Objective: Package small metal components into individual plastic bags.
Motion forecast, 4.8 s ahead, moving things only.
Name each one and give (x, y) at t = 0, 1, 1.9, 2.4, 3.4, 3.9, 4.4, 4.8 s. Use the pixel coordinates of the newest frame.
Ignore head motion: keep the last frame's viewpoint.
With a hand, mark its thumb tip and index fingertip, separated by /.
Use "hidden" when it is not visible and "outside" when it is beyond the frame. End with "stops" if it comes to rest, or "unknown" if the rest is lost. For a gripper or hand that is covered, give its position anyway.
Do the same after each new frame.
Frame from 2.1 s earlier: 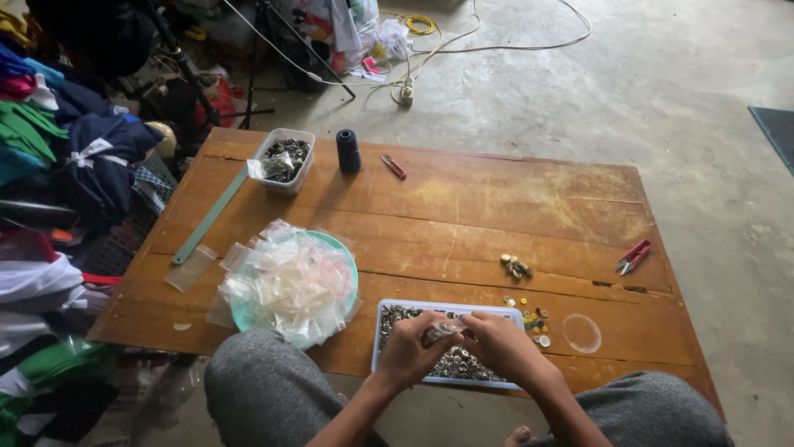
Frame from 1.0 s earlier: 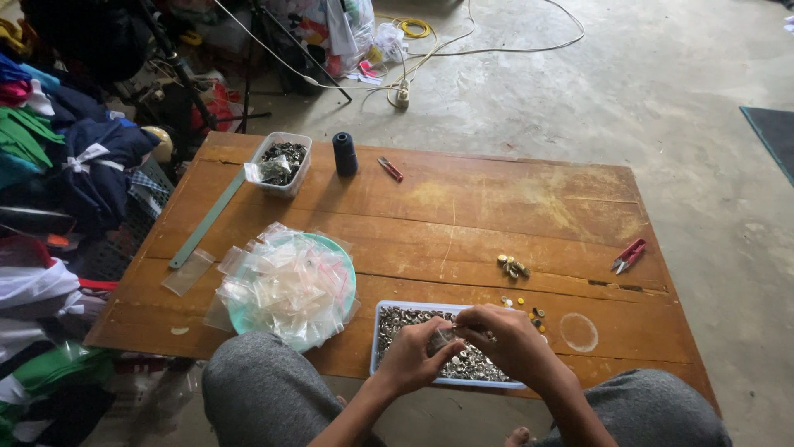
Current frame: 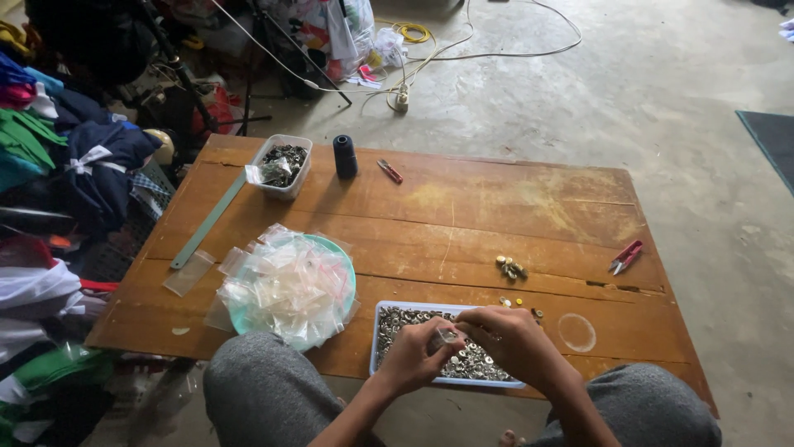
left hand: (463, 343)/(456, 337) (449, 353)/(449, 328) (460, 341)/(455, 330) (464, 349)/(452, 342) (462, 345)/(456, 339) (465, 367)/(454, 350) (467, 361)/(461, 345) (461, 353)/(455, 349)
right hand: (461, 331)/(460, 325) (463, 339)/(457, 337) (461, 332)/(464, 329) (455, 335)/(446, 331) (461, 347)/(467, 345) (459, 339)/(463, 338) (454, 339)/(450, 334) (459, 333)/(452, 335)

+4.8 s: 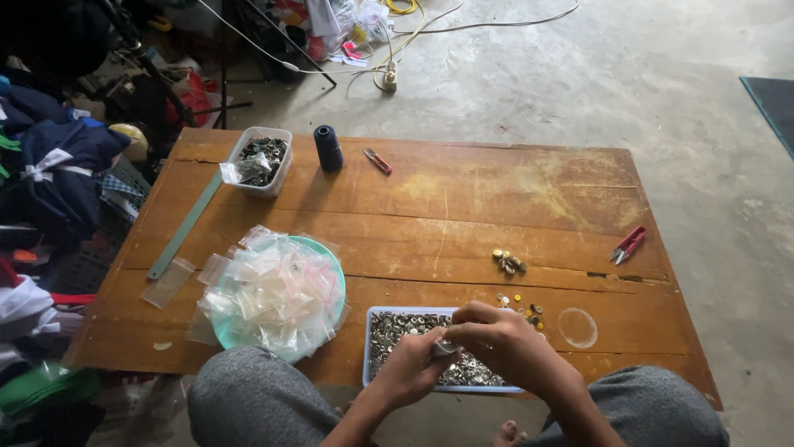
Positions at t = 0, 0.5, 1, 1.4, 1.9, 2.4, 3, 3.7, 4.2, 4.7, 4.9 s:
small plastic bag filled with metal parts: (444, 348) (441, 348) (438, 348) (445, 348) (451, 339) (441, 335) (440, 333) (427, 324) (394, 222) (383, 205) (381, 209)
left hand: (459, 355)/(453, 351) (458, 355)/(459, 345) (464, 357)/(459, 346) (464, 366)/(461, 348) (461, 356)/(463, 351) (455, 351)/(462, 334) (458, 346)/(461, 331) (451, 339)/(440, 301) (345, 266)/(336, 246) (379, 298)/(362, 278) (378, 297)/(363, 278)
right hand: (456, 339)/(448, 340) (449, 357)/(449, 347) (451, 357)/(442, 338) (458, 347)/(446, 337) (459, 342)/(447, 323) (461, 339)/(442, 324) (460, 343)/(453, 329) (441, 330)/(430, 323) (398, 206)/(396, 200) (380, 188)/(376, 185) (379, 191)/(373, 187)

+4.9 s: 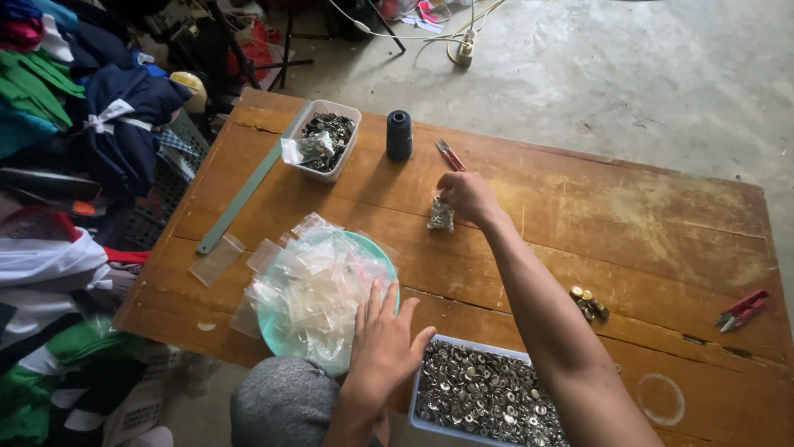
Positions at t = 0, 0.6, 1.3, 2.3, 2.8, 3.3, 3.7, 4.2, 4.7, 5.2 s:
empty clear plastic bag: hidden hidden (297, 246) (459, 418) (484, 442) (487, 437) outside (491, 441) (498, 444) (478, 413)
left hand: (433, 328)/(417, 300) (427, 331)/(412, 301) (339, 268)/(326, 260) (484, 429)/(477, 428) outside/(500, 427) outside/(507, 423) outside/(513, 436) outside/(514, 434) outside/(510, 433) (495, 431)/(488, 395)
right hand: (443, 195)/(438, 189) (488, 201)/(479, 184) (507, 415)/(500, 397) (505, 446)/(490, 428) outside/(489, 441) outside outside outside outside (531, 428)/(517, 413)

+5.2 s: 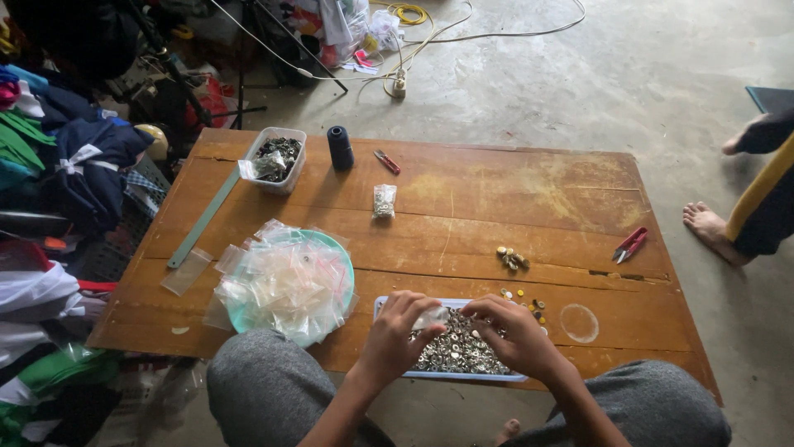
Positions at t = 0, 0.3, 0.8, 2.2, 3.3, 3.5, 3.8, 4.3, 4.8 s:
left hand: (444, 327)/(438, 306) (451, 338)/(445, 308) (453, 341)/(445, 316) (433, 318)/(439, 300) (441, 323)/(440, 301) (442, 325)/(440, 303) (448, 330)/(441, 305) (453, 338)/(447, 318) (444, 328)/(444, 307)
right hand: (474, 324)/(462, 315) (447, 348)/(441, 330) (455, 337)/(461, 334) (435, 354)/(433, 323) (449, 334)/(448, 327) (449, 333)/(445, 328) (454, 327)/(444, 317) (452, 322)/(455, 319) (460, 312)/(455, 308)

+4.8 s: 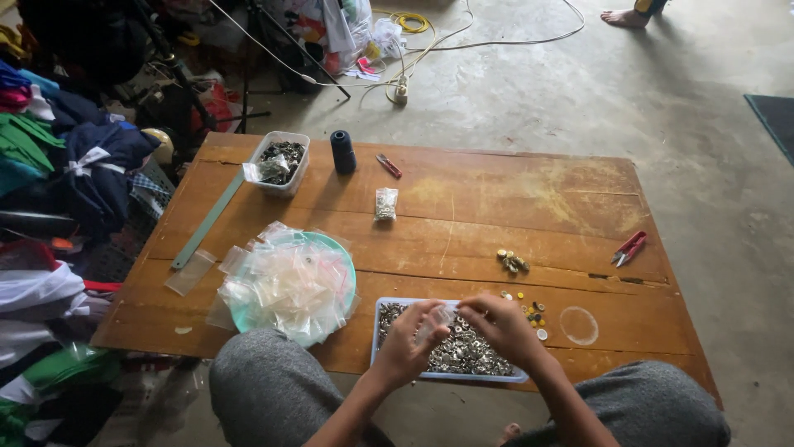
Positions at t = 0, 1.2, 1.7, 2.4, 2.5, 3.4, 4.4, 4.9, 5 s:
empty clear plastic bag: (434, 322) (443, 331) (439, 328) (442, 331) (442, 332) (440, 333) (447, 334) stops
left hand: (446, 331)/(446, 310) (459, 342)/(450, 311) (455, 338)/(449, 315) (456, 343)/(452, 319) (458, 344)/(450, 319) (459, 343)/(448, 314) (458, 366)/(457, 315) stops
right hand: (462, 315)/(457, 311) (454, 324)/(455, 318) (462, 314)/(461, 311) (458, 334)/(459, 331) (460, 334)/(464, 335) (451, 332)/(456, 333) (462, 332)/(460, 328) (461, 333)/(458, 318) (461, 334)/(464, 329)

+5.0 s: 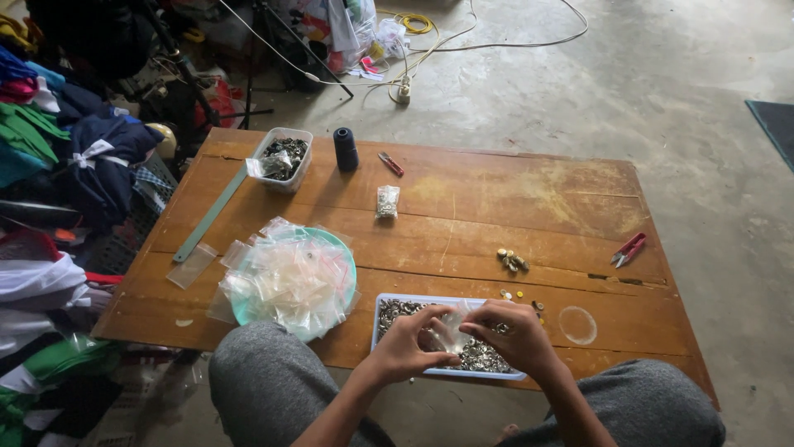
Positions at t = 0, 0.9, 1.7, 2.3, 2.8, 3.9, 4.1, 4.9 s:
empty clear plastic bag: (450, 329) (440, 332) (437, 338) (439, 349) (441, 348) (439, 331) (431, 319) (434, 325)
left hand: (458, 365)/(456, 312) (462, 355)/(448, 316) (461, 358)/(456, 330) (455, 360)/(460, 342) (447, 372)/(454, 342) (457, 354)/(454, 321) (449, 336)/(443, 308) (454, 345)/(444, 309)
right hand: (462, 332)/(466, 327) (457, 341)/(454, 336) (467, 348)/(447, 344) (467, 363)/(432, 352) (494, 360)/(450, 342) (477, 335)/(461, 330) (469, 320)/(463, 316) (458, 329)/(464, 331)

